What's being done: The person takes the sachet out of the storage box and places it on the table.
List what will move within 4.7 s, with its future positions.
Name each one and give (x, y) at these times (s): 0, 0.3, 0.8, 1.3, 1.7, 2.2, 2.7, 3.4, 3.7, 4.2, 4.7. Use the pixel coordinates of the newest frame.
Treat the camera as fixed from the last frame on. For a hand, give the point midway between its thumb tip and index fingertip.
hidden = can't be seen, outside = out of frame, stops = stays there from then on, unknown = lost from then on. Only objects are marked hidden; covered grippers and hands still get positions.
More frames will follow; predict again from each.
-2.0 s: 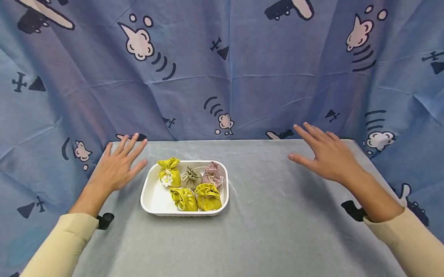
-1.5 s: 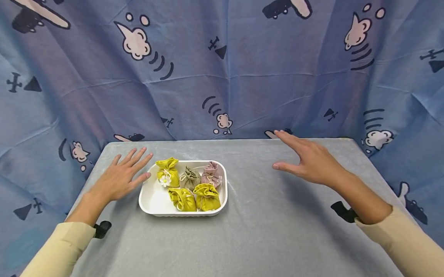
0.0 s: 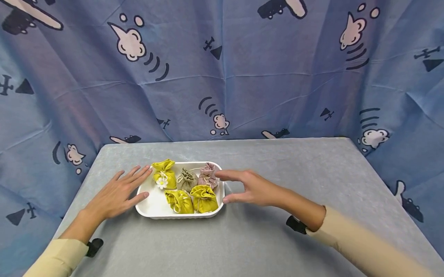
yellow drawstring sachet: (204, 199) (204, 199) (204, 199) (204, 199) (203, 200) (203, 200) (204, 198) (208, 186) (211, 180) (229, 172) (241, 169)
right hand: (225, 187) (220, 188) (212, 191) (207, 195) (206, 194) (207, 194) (208, 190) (213, 176) (217, 171) (235, 164) (247, 161)

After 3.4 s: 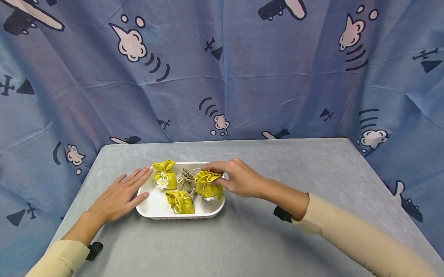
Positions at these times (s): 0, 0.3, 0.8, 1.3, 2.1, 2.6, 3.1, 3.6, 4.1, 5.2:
yellow drawstring sachet: (209, 185) (212, 180) (230, 172) (242, 169) (263, 167) (268, 168) stops
right hand: (214, 176) (218, 171) (236, 164) (248, 162) (269, 159) (276, 160) (278, 163) (276, 159) (260, 158) (225, 164)

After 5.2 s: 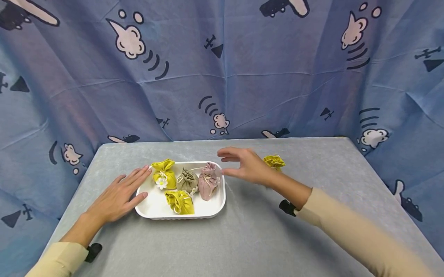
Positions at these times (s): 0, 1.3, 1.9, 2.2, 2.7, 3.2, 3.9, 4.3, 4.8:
pink drawstring sachet: (208, 182) (208, 182) (205, 184) (205, 184) (206, 185) (207, 185) (208, 182) (209, 179) (212, 173)
right hand: (226, 164) (210, 169) (206, 171) (205, 172) (206, 173) (207, 171) (208, 169) (210, 164) (213, 159)

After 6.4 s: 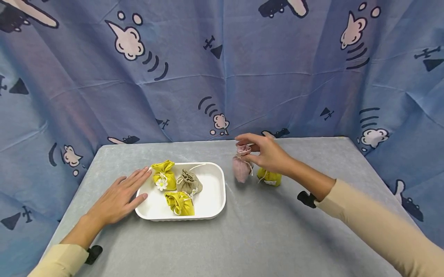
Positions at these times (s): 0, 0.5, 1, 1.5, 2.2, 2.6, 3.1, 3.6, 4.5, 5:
pink drawstring sachet: (242, 164) (244, 170) (245, 172) (242, 173) (230, 171) stops
right hand: (245, 151) (247, 156) (249, 158) (248, 157) (235, 161) (219, 171) (203, 183) (193, 192) (181, 202) (178, 201)

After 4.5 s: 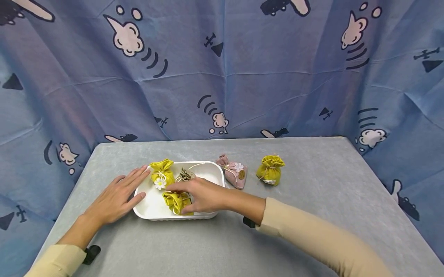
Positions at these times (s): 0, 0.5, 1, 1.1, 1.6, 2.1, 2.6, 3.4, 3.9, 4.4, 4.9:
yellow drawstring sachet: (177, 202) (176, 203) (177, 205) (177, 204) (180, 202) (184, 197) (191, 191) (213, 184) (234, 180) (242, 186) (243, 190)
right hand: (180, 201) (178, 201) (180, 198) (179, 197) (182, 195) (185, 188) (192, 180) (216, 172) (235, 169) (245, 174) (247, 179)

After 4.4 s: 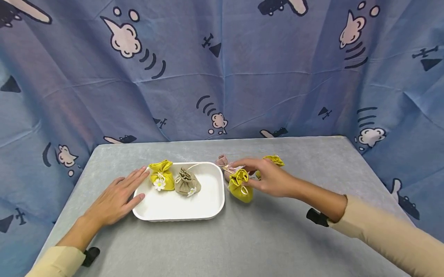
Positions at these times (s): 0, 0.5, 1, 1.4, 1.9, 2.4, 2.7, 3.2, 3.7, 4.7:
yellow drawstring sachet: (241, 186) (242, 191) (240, 194) (238, 201) stops
right hand: (244, 175) (246, 180) (246, 183) (241, 186) (229, 178) (213, 177) (204, 176) (195, 174) (190, 175) (186, 179)

